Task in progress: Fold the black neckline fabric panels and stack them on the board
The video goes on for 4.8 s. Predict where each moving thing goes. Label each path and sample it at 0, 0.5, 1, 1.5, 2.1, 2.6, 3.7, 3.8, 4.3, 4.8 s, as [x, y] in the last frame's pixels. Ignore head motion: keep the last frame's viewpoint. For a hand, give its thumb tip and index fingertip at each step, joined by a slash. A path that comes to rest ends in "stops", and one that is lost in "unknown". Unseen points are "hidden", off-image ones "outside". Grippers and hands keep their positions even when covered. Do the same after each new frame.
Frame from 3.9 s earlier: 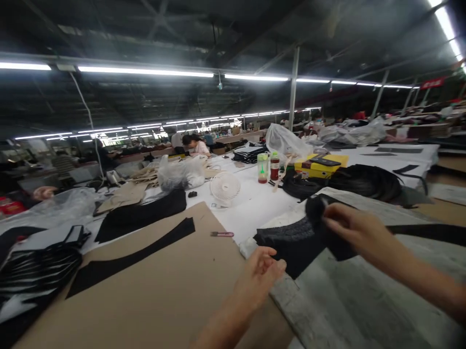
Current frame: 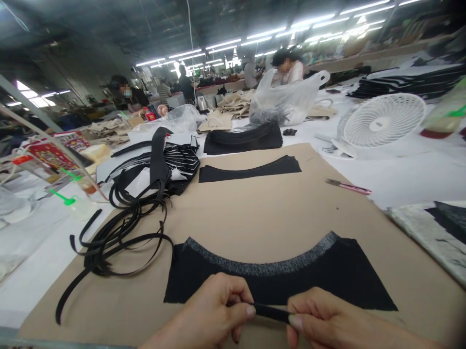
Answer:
narrow black fabric strip: [272, 313] [272, 288] [248, 286] [249, 267] [273, 292] [272, 276] [272, 273] [272, 273] [272, 277] [268, 273]
left hand: [249, 308]/[250, 316] [275, 296]/[279, 302] [265, 275]/[269, 261] [260, 298]/[267, 272] [257, 295]/[255, 293] [258, 272]/[260, 279] [256, 268]/[258, 275] [256, 268]/[258, 275] [257, 273]/[257, 274] [251, 267]/[256, 275]

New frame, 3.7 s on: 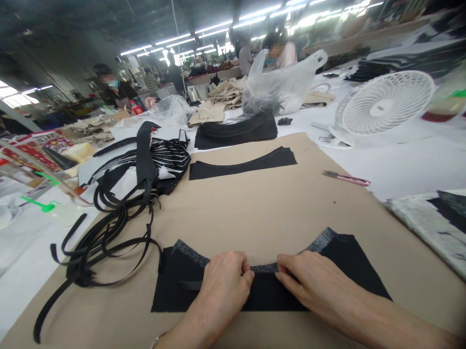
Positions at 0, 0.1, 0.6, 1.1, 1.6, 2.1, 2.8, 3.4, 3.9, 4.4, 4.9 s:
left hand: [248, 272]/[250, 279] [248, 272]/[250, 279] [249, 278]/[248, 279] [242, 271]/[247, 280] [239, 269]/[239, 260] [245, 274]/[244, 280] [244, 273]/[243, 279] [244, 274]/[242, 279] [243, 274]/[241, 275] [243, 271]/[242, 276] [242, 268]/[241, 275]
right hand: [282, 267]/[286, 283] [281, 267]/[286, 283] [282, 270]/[287, 287] [278, 270]/[285, 284] [275, 269]/[283, 283] [280, 274]/[288, 289] [280, 272]/[294, 291] [279, 271]/[292, 288] [279, 270]/[291, 288] [278, 268]/[290, 286] [278, 268]/[288, 284]

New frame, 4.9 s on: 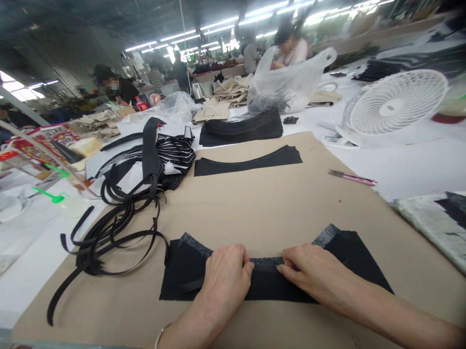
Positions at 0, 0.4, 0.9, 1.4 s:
narrow black fabric strip: [266, 269] [266, 270] [274, 269] [279, 271]
left hand: [248, 262]/[247, 268] [245, 262]/[242, 257] [269, 295]/[283, 273] [265, 295]/[282, 275]
right hand: [283, 263]/[293, 278] [284, 264]/[294, 276] [287, 265]/[295, 273] [303, 265]/[306, 268]

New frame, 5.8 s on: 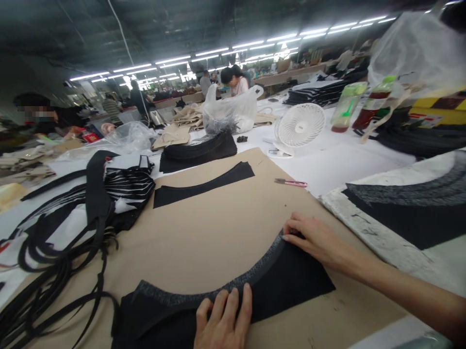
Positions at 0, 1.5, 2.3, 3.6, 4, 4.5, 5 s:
narrow black fabric strip: [245, 284] [217, 304] [202, 316] [216, 318] [210, 321] [219, 314] [218, 318]
right hand: [283, 236]/[285, 240] [247, 309]/[223, 306] [232, 328]/[214, 321] [245, 336]/[219, 326] [241, 335]/[218, 326] [233, 335]/[223, 330] [247, 321]/[222, 323]

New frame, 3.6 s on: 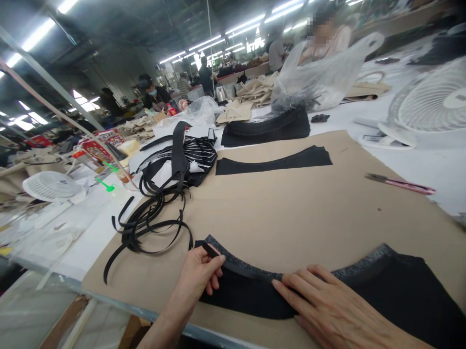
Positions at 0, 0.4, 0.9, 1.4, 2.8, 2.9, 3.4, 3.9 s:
narrow black fabric strip: [273, 282] [272, 281] [283, 280] [275, 283] [274, 283] [273, 282] [275, 283] [260, 280]
left hand: [230, 254]/[221, 262] [248, 262]/[244, 267] [273, 253]/[271, 256] [224, 257]/[216, 273] [220, 254]/[216, 254] [220, 253]/[214, 251] [236, 286]/[251, 278] [243, 305]/[255, 284]
right hand: [302, 312]/[276, 289] [299, 309]/[276, 289] [293, 305]/[280, 294] [307, 302]/[278, 289] [306, 301]/[277, 288] [306, 303]/[277, 287] [303, 301]/[278, 289] [266, 278]/[263, 288]

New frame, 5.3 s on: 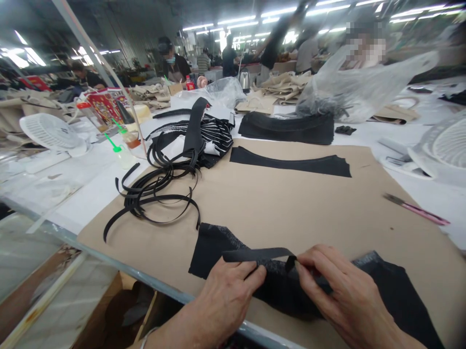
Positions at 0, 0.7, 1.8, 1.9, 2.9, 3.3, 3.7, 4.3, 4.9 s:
narrow black fabric strip: [289, 258] [276, 272] [279, 277] [279, 278] [266, 273] [261, 272] [260, 269] [256, 268] [254, 267]
left hand: [251, 285]/[267, 275] [247, 281]/[262, 263] [242, 248]/[233, 251] [242, 247]/[233, 251] [239, 243]/[228, 244] [239, 243]/[229, 244] [236, 239]/[227, 242] [224, 237]/[219, 241] [216, 229]/[214, 234]
right hand: [302, 264]/[300, 275] [292, 279]/[278, 283] [300, 290]/[280, 283] [301, 291]/[280, 283] [298, 296]/[268, 278] [291, 293]/[262, 275] [293, 295]/[259, 274] [279, 285]/[257, 272] [284, 279]/[256, 272]

